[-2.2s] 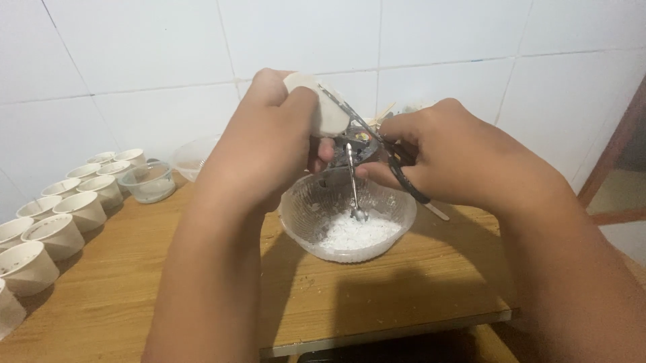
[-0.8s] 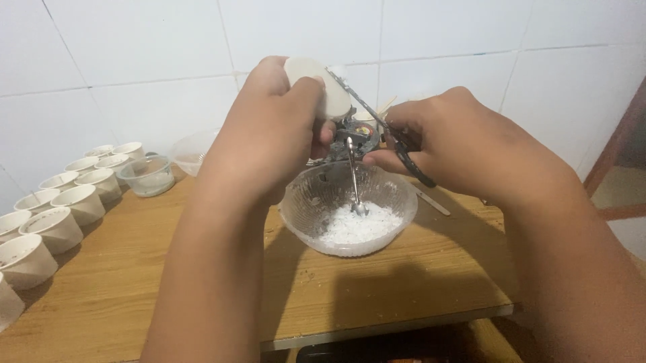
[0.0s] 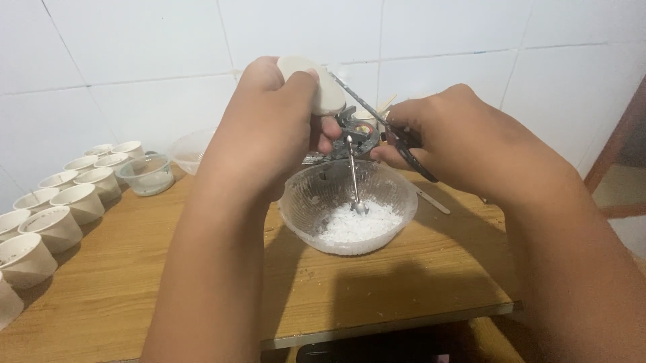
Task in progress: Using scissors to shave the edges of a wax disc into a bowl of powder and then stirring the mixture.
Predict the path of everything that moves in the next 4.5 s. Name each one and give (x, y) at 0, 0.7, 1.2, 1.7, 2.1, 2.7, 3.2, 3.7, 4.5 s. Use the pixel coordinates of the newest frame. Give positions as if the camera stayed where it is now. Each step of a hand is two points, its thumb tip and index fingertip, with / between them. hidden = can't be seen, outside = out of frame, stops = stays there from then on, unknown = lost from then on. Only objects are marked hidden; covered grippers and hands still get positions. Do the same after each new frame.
black-handled scissors: (386, 126) (381, 125) (380, 123) (381, 117) (381, 110) (375, 120) (378, 117) (375, 121) (376, 126)
left hand: (302, 86)/(305, 100) (312, 89)/(327, 89) (304, 83)/(301, 93) (311, 70)/(335, 84) (291, 65)/(317, 77) (305, 85)/(307, 91) (308, 88)/(310, 96) (318, 90)/(325, 105) (303, 76)/(311, 92)
right hand: (381, 154)/(412, 162) (364, 162)/(408, 161) (370, 155)/(417, 160) (353, 152)/(386, 158) (348, 139)/(379, 147) (364, 153)/(401, 152) (340, 139)/(383, 155) (341, 166)/(404, 157) (355, 172)/(410, 163)

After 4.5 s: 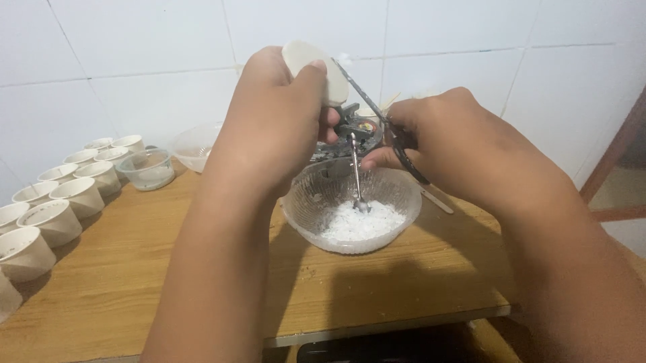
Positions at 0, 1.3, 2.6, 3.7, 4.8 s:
white wax disc: (317, 73) (328, 80) (332, 73) (329, 80) (334, 137)
black-handled scissors: (384, 121) (375, 125) (384, 121) (382, 119) (424, 144)
left hand: (311, 68)/(319, 85) (319, 87)/(324, 100) (335, 99)/(340, 88) (314, 99)/(306, 57) (292, 140)/(319, 129)
right hand: (361, 168)/(417, 160) (349, 176)/(389, 165) (355, 161)/(395, 159) (358, 161)/(417, 160) (440, 196)/(451, 157)

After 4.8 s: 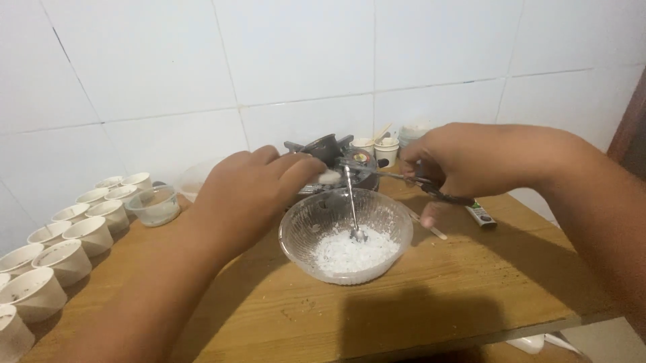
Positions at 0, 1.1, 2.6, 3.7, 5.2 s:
white wax disc: (325, 177) (259, 242) stops
black-handled scissors: (409, 179) (390, 194) (296, 140) (277, 177) (295, 185)
metal spoon: (352, 203) (352, 203) (352, 203) (342, 208) (360, 214)
left hand: (288, 179)/(312, 170) (237, 210)/(219, 194) (313, 153)/(318, 116) (277, 165)/(281, 159) (288, 167)/(274, 162)
right hand: (427, 227)/(433, 191) (391, 197)/(426, 197) (362, 180)/(396, 188) (335, 196)/(344, 182) (368, 215)/(367, 214)

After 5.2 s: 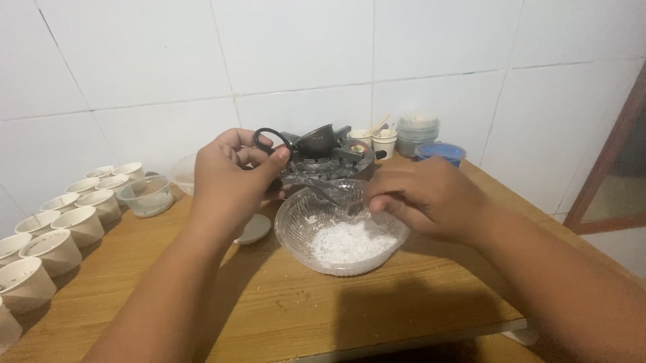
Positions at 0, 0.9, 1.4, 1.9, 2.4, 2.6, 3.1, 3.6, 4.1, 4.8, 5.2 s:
metal spoon: (360, 203) (356, 202) (358, 201) (379, 180) (377, 178) (383, 173) (384, 172) (383, 167) (371, 182) (373, 175) (397, 155)
left hand: (286, 154)/(271, 149) (285, 157)/(277, 151) (282, 153)/(273, 150) (287, 157)/(276, 151) (291, 156)/(279, 143) (303, 161)/(294, 146) (294, 149)/(280, 134) (309, 156)/(293, 143) (285, 156)/(270, 151) (271, 150)/(266, 148) (282, 156)/(276, 161)
right hand: (369, 203)/(367, 204) (375, 182)/(366, 190) (379, 173)/(369, 186) (383, 156)/(377, 171) (384, 146)/(378, 165) (388, 138)/(381, 159) (396, 138)/(388, 158) (398, 139)/(389, 152) (382, 165)/(372, 172) (391, 151)/(378, 167) (407, 122)/(398, 147)

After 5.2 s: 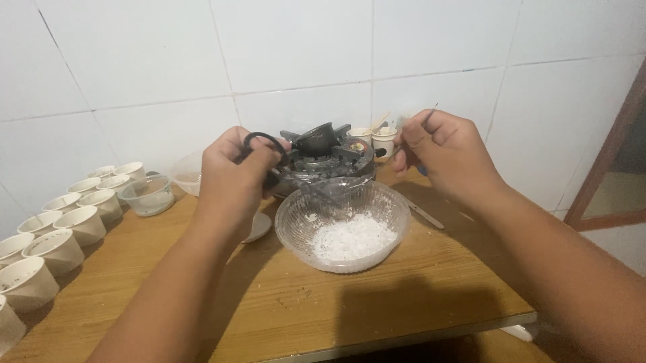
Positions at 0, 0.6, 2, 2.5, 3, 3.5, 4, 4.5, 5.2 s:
black-handled scissors: (288, 175) (316, 179) (318, 187) (316, 185) (315, 183) (313, 181) stops
metal spoon: (396, 151) (375, 158) (374, 160) (373, 165) (371, 160) (374, 162) (375, 155) (377, 162) (373, 158)
left hand: (282, 153)/(276, 158) (300, 154)/(295, 139) (308, 164)/(315, 155) (305, 161)/(313, 152) (305, 162)/(313, 153) (299, 160)/(306, 146) (291, 159)/(296, 143) (296, 161)/(301, 146) (297, 161)/(301, 146)
right hand: (405, 119)/(397, 144) (391, 126)/(378, 132) (389, 128)/(382, 141) (392, 140)/(385, 150) (388, 128)/(377, 149) (394, 129)/(390, 144) (400, 121)/(389, 137) (393, 130)/(384, 148) (397, 121)/(385, 137)

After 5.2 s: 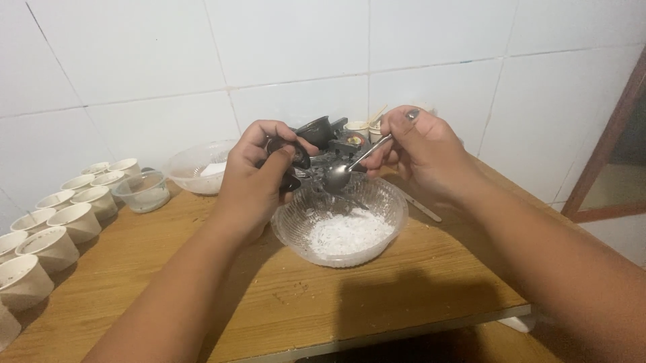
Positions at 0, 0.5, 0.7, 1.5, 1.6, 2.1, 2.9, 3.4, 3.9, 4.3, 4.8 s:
black-handled scissors: (306, 175) (306, 177) (305, 177) (299, 171) (296, 169) (283, 157) (296, 163) (296, 170) (289, 173) (286, 170) (293, 168)
metal spoon: (369, 151) (370, 150) (371, 151) (373, 155) (365, 159) (374, 163) (387, 145) (396, 141) (380, 160) stops
left hand: (292, 154)/(296, 139) (290, 154)/(295, 139) (290, 154)/(294, 139) (283, 152)/(290, 138) (281, 149)/(284, 133) (264, 143)/(266, 125) (291, 139)/(288, 152) (281, 134)/(276, 148) (275, 142)/(266, 156) (267, 138)/(260, 152) (289, 142)/(278, 151)
right hand: (393, 113)/(382, 130) (401, 112)/(386, 129) (396, 113)/(384, 131) (395, 114)/(382, 136) (378, 123)/(369, 147) (380, 131)/(377, 145) (406, 101)/(389, 133) (423, 94)/(403, 123) (393, 123)/(381, 150) (386, 135)/(378, 155) (390, 125)/(381, 148)

